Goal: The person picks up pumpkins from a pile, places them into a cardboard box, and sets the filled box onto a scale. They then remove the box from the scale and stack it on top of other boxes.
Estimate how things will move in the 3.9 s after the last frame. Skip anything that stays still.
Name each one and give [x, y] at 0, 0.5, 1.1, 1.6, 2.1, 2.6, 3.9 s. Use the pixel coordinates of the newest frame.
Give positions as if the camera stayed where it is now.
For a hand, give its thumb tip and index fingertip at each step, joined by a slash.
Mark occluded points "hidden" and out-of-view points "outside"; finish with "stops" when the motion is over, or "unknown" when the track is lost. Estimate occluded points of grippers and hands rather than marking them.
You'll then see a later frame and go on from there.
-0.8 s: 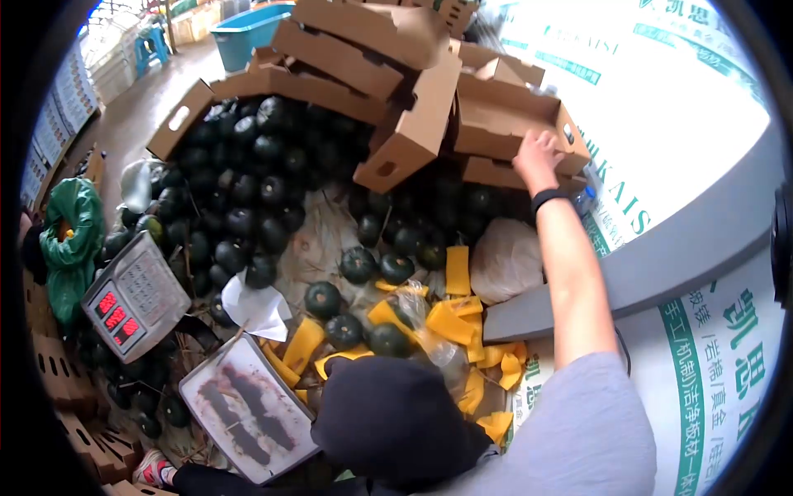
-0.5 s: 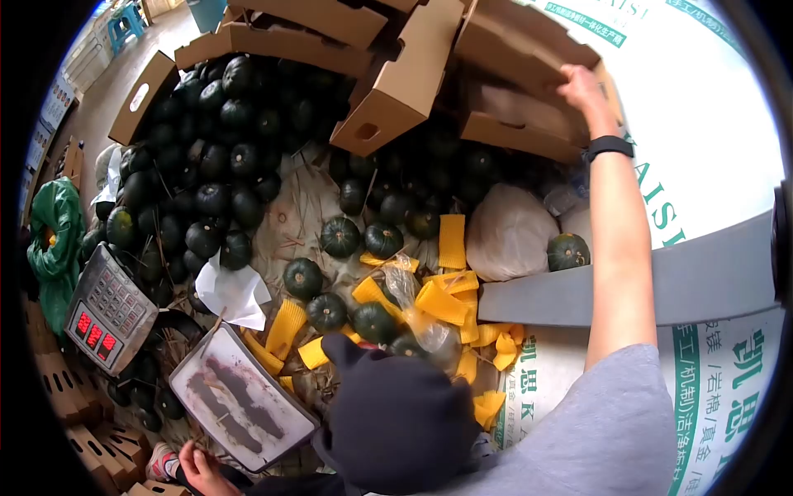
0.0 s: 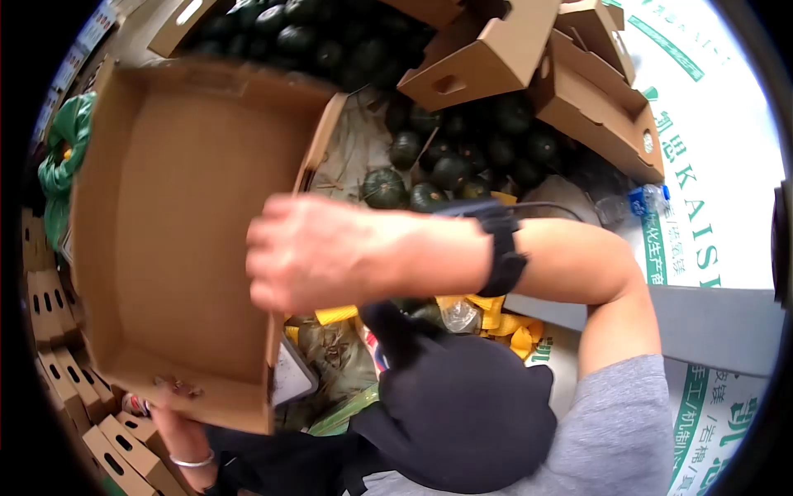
open cardboard box: [198, 236] [249, 354] [222, 328] stops
dark green pumpkin: [329, 224] [325, 223] [283, 310] [293, 314] [251, 370] [208, 370] [206, 353]
dark green pumpkin: [384, 190] [384, 190] [384, 190] [384, 190] [384, 190] [321, 224] [223, 280]
left hand: [160, 396]/[155, 362] [214, 426]/[208, 413] [282, 324]/[251, 288] [289, 319]/[259, 295] [207, 354]/[238, 322] [192, 365]/[191, 356] [195, 388]/[169, 379]
right hand: [292, 273]/[299, 269] [322, 234]/[316, 207] [294, 320]/[271, 278] [294, 334]/[262, 281] [342, 235]/[337, 207] [324, 193]/[296, 197] [236, 294]/[225, 277]

